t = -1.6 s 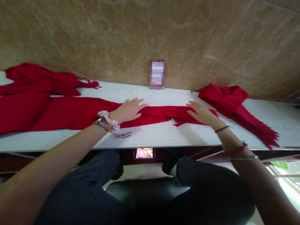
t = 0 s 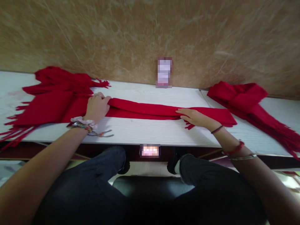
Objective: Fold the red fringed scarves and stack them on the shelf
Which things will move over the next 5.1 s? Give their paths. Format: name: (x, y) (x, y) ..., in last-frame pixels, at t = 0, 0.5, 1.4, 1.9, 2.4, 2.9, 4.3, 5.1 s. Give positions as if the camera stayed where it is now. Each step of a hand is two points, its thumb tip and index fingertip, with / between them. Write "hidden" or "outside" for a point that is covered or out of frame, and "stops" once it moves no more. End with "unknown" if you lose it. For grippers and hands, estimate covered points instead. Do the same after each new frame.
red fringed scarf: (124, 108) (125, 112) (126, 108) (126, 110) (134, 111) (136, 110) (122, 108) (125, 108)
left hand: (108, 102)/(110, 98) (107, 110)/(113, 101) (115, 106)/(120, 104) (105, 109)/(115, 105) (128, 112)/(138, 107) (122, 115)/(131, 108) (149, 113)/(146, 106) (153, 108)/(159, 105)
right hand: (180, 116)/(173, 112) (186, 113)/(176, 112) (187, 116)/(175, 112) (186, 118)/(176, 115) (182, 116)/(172, 112) (185, 118)/(173, 116) (189, 114)/(185, 108) (184, 118)/(182, 114)

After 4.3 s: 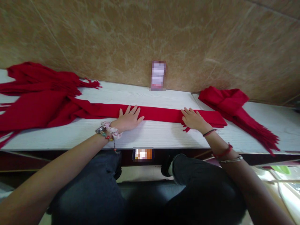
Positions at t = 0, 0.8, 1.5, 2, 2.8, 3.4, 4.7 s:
red fringed scarf: (115, 111) (118, 111) (119, 110) (120, 111) stops
left hand: (143, 116)/(140, 109) (147, 111)/(154, 108) (147, 110)/(148, 108) (155, 112)/(156, 112) (150, 113)/(154, 111) (144, 119)/(152, 118) (152, 118)/(154, 111)
right hand: (182, 117)/(179, 111) (178, 121)/(176, 116) (185, 114)/(180, 113) (184, 116)/(180, 115) (182, 115)/(180, 118) (186, 123)/(179, 119) (199, 109)/(197, 102)

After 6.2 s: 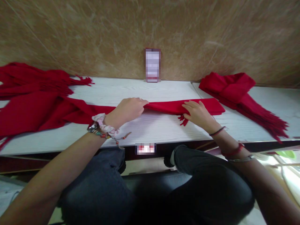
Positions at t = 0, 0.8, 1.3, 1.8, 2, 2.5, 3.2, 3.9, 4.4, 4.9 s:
red fringed scarf: (110, 111) (113, 113) (113, 114) (116, 114) (115, 114) (115, 115) (116, 114) (115, 111) stops
left hand: (142, 107)/(145, 105) (139, 120)/(149, 118) (141, 118)/(148, 113) (152, 114)/(156, 113) (151, 113)/(153, 114) (147, 120)/(153, 116) (155, 118)/(156, 108) (155, 113)/(157, 105) stops
right hand: (184, 114)/(181, 106) (195, 112)/(188, 107) (193, 112)/(187, 113) (195, 111)/(190, 111) (197, 109)/(191, 109) (195, 116)/(189, 117) (185, 111)/(181, 103) (189, 108)/(185, 101) (190, 104)/(187, 95) (202, 104)/(200, 97)

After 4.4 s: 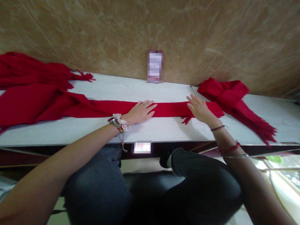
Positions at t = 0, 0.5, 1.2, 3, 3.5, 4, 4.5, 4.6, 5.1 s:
red fringed scarf: (116, 108) (118, 108) (114, 108) (105, 112) (102, 111) (101, 113) (102, 113) (101, 113) (109, 111)
left hand: (154, 112)/(156, 105) (154, 112)/(156, 105) (144, 117)/(147, 108) (27, 103)/(21, 92) outside (43, 105)/(55, 104) (38, 120)/(56, 115) (72, 121)/(81, 109) (96, 112)/(103, 105)
right hand: (188, 106)/(186, 98) (200, 107)/(199, 101) (163, 115)/(159, 107) (123, 119)/(117, 113) (124, 119)/(118, 113) (126, 118)/(120, 114) (126, 119)/(118, 115) (126, 119)/(118, 115) (126, 117)/(121, 110)

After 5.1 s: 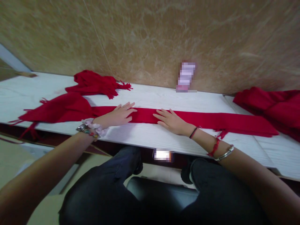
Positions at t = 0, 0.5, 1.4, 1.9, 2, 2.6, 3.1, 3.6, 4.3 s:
red fringed scarf: (143, 115) (157, 116) (140, 114) (143, 115) (143, 115) (146, 115) (147, 113) (157, 117) (164, 118)
left hand: (133, 115)/(138, 109) (149, 117)/(151, 109) (168, 119)/(166, 111) unknown
right hand: (158, 123)/(153, 115) (181, 118)/(177, 111) (195, 118)/(194, 110) (195, 120)/(192, 111) (205, 119)/(203, 112) (197, 116)/(194, 108) (188, 125)/(184, 118) (185, 124)/(182, 124) (182, 122)/(181, 122)

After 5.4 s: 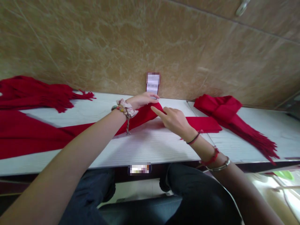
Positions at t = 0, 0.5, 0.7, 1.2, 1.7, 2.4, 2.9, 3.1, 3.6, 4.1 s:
red fringed scarf: (138, 119) (146, 127) (149, 127) (142, 124) (141, 121) (143, 120) (144, 124) stops
left hand: (158, 102)/(160, 99) (212, 114)/(207, 103) (195, 132)/(197, 119) (190, 119)/(194, 118) (182, 118)/(192, 119) (198, 117)/(200, 114) (195, 126)/(196, 119) (193, 128)/(195, 121) stops
right hand: (162, 115)/(153, 109) (224, 115)/(214, 109) (219, 123)/(211, 113) (219, 124)/(210, 117) (217, 126)/(211, 118) (211, 114)/(208, 108) unknown

